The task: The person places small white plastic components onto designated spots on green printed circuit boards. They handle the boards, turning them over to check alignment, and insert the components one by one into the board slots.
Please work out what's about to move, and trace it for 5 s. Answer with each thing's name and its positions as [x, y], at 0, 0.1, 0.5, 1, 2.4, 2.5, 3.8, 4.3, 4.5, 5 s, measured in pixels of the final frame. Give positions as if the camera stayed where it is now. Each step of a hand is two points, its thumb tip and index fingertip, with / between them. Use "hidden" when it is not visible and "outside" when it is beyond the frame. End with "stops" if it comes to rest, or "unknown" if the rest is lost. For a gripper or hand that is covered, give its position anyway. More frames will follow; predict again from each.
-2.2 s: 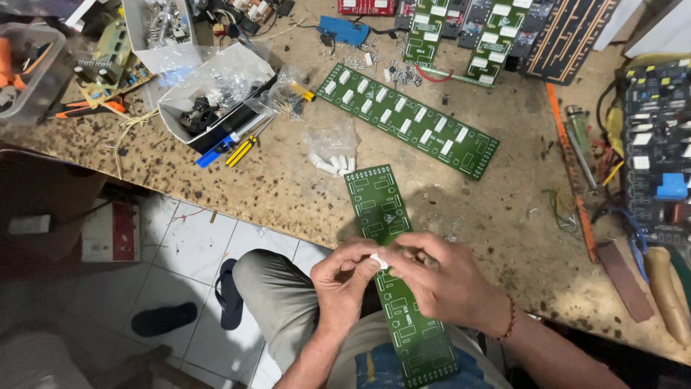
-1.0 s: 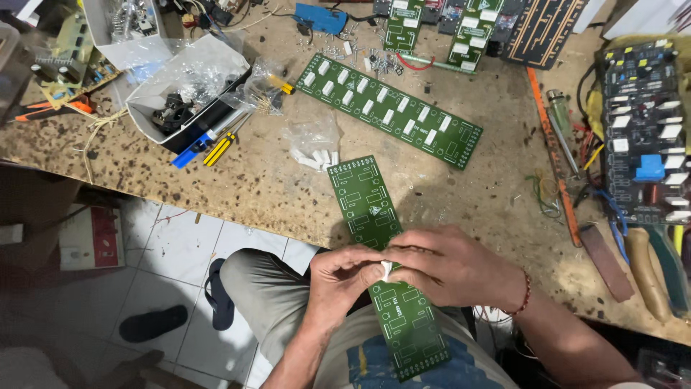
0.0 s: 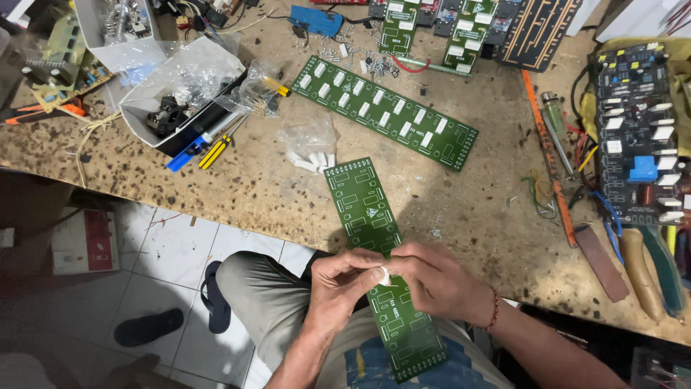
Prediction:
long green circuit board: [385, 269] [385, 269] [385, 269] [385, 267] [391, 254] [391, 253] [394, 256] [399, 254] stops
small white rectangular component: [384, 276] [382, 274] [379, 263] [390, 238] [402, 176] [402, 176] [394, 184] [407, 186] [405, 185] [410, 178]
left hand: [382, 275]/[382, 265] [381, 274]/[380, 264] [377, 264]/[375, 254] [343, 216]/[321, 201] [372, 219]/[375, 196] [373, 219]/[376, 196] [377, 219]/[380, 195] [385, 218]/[384, 191] stops
right hand: [405, 264]/[391, 267] [406, 262]/[393, 269] [396, 256]/[378, 262] [400, 247]/[389, 233] [407, 183]/[404, 172] [411, 181]/[406, 169] [407, 189]/[404, 177] [419, 187]/[406, 181] [416, 185]/[404, 181] [420, 178]/[411, 172]

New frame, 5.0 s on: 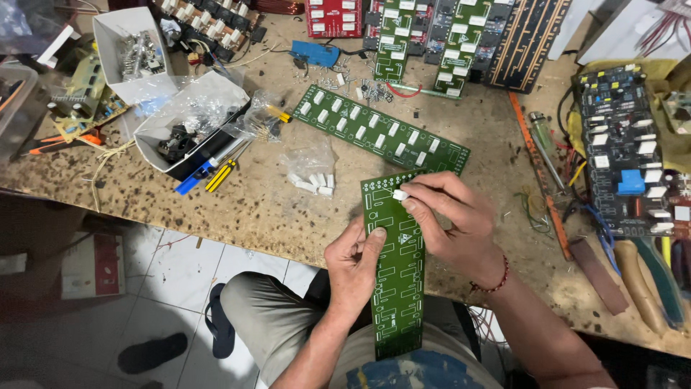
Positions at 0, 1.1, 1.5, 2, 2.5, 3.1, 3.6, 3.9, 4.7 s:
long green circuit board: [396, 265] [396, 268] [398, 269] [399, 270] [399, 271] [400, 273] [401, 283] [400, 284] [399, 291]
small white rectangular component: [401, 194] [393, 201] [390, 201] [392, 203] [390, 206] [382, 206] [381, 219] [382, 220] [379, 232]
left hand: [382, 232]/[383, 209] [383, 234]/[381, 209] [383, 235]/[381, 208] [384, 235]/[387, 211] [380, 236]/[372, 204] [379, 242]/[344, 210] [379, 240]/[356, 200] [381, 242]/[359, 208] [370, 244]/[361, 211]
right hand: [410, 194]/[402, 188] [412, 196]/[397, 197] [406, 208]/[394, 199] [409, 205]/[407, 198] [413, 208]/[404, 197] [400, 215]/[390, 199] [399, 222]/[390, 212] [399, 215]/[392, 219] [387, 232]/[387, 218]

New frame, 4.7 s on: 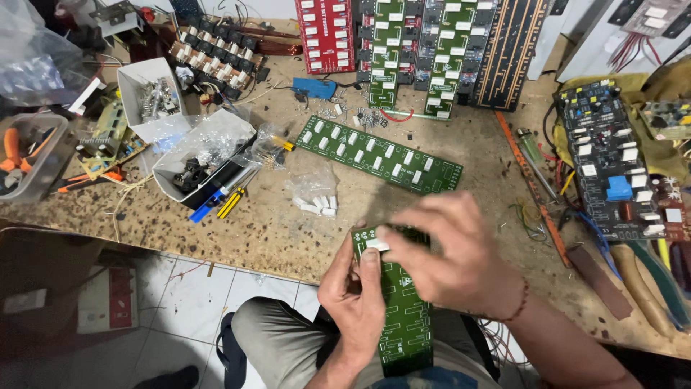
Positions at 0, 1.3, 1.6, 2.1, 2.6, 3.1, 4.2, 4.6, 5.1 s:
long green circuit board: [399, 299] [402, 297] [395, 294] [400, 273] stops
small white rectangular component: [377, 244] [381, 241] [374, 236] [386, 199] hidden hidden [379, 191] stops
small white rectangular component: hidden hidden hidden hidden hidden hidden [332, 251] [339, 259] [351, 259]
left hand: [370, 256]/[360, 227] [375, 247]/[369, 220] [370, 244]/[359, 216] [390, 250]/[360, 212] [359, 242]/[355, 220] [320, 227]/[292, 209] [329, 251]/[327, 243] [332, 258]/[342, 250] [350, 257]/[361, 251]
right hand: [384, 244]/[383, 231] [392, 242]/[384, 218] [384, 237]/[379, 216] [382, 158]/[380, 166] [316, 192]/[313, 201] [323, 212]/[319, 209] [341, 247]/[324, 250] [361, 252]/[338, 261] [354, 263]/[346, 262]

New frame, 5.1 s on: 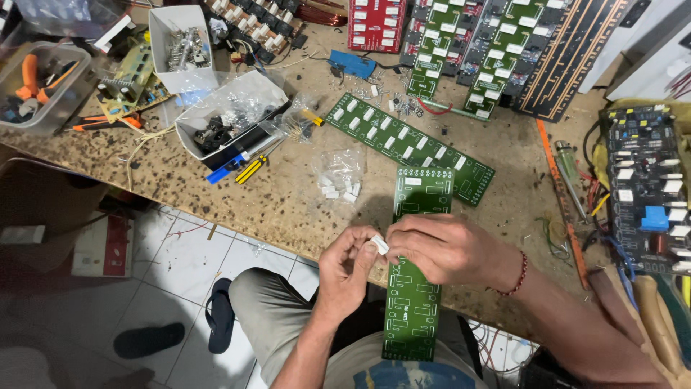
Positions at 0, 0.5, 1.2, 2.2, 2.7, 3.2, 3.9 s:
small white rectangular component: [380, 244] [383, 250] [394, 267] [408, 243] [423, 253] [454, 193] [453, 184]
left hand: [377, 243]/[388, 238] [381, 251]/[388, 255] [390, 266]/[397, 266] [396, 257]/[389, 226] [415, 259]/[417, 247] [399, 213]/[377, 182] [409, 210]/[389, 186]
right hand: [386, 249]/[377, 247] [389, 256]/[397, 255] [411, 246]/[379, 247] [416, 247]/[416, 233] [425, 257]/[426, 243] [461, 197]/[455, 187] [459, 186]/[453, 174]

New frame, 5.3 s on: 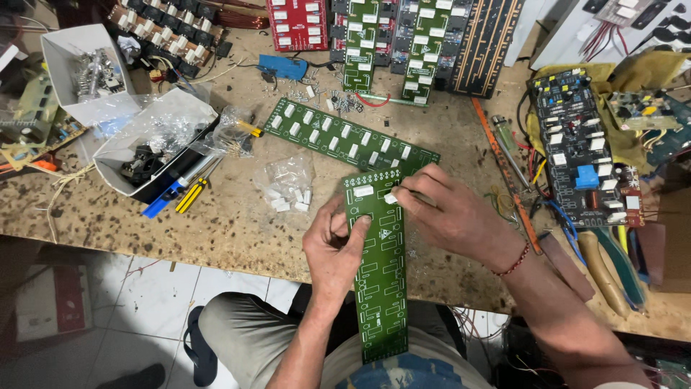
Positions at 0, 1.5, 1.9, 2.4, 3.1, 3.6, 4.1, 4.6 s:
long green circuit board: [379, 265] [383, 268] [382, 270] [380, 273] [383, 278] stops
small white rectangular component: [364, 191] [368, 196] [365, 197] [360, 204] [358, 217] [352, 219] [349, 223] [352, 226]
small white rectangular component: [391, 198] [396, 202] [386, 201] [384, 207] [387, 218] [381, 220] [378, 224] [382, 226]
left hand: [368, 220]/[346, 194] [371, 227]/[350, 198] [372, 225]/[352, 193] [373, 220]/[365, 209] [378, 226]/[364, 222] [372, 228]/[357, 221] [370, 233]/[356, 224] [374, 235]/[359, 225]
right hand: [403, 202]/[397, 199] [415, 207]/[398, 201] [399, 209]/[390, 204] [406, 207]/[393, 203] [409, 212]/[404, 218] [395, 218]/[393, 220] [387, 230]/[395, 199] [389, 231]/[410, 235]

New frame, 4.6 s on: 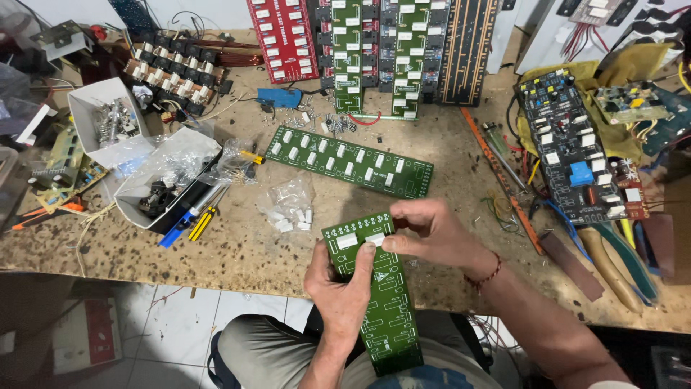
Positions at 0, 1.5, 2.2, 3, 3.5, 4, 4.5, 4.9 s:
long green circuit board: [379, 294] [378, 279] stops
small white rectangular component: [347, 241] [351, 206] [349, 200] stops
small white rectangular component: [375, 239] [375, 209] [372, 204] stops
small white rectangular component: hidden hidden hidden hidden [280, 209] [285, 216] [319, 236] [334, 250]
left hand: [369, 249]/[354, 239] [372, 209]/[355, 205] [283, 211]/[282, 195] [272, 210]/[279, 199] [272, 206]/[267, 194] [280, 214]/[274, 203] [291, 246]/[288, 227] [330, 257]/[316, 241]
right hand: [381, 244]/[402, 245] [383, 217]/[381, 189] [405, 210]/[408, 181] [408, 218]/[405, 194] [410, 222]/[405, 205] [283, 222]/[279, 209] [325, 240]/[307, 221] [344, 253]/[326, 234]

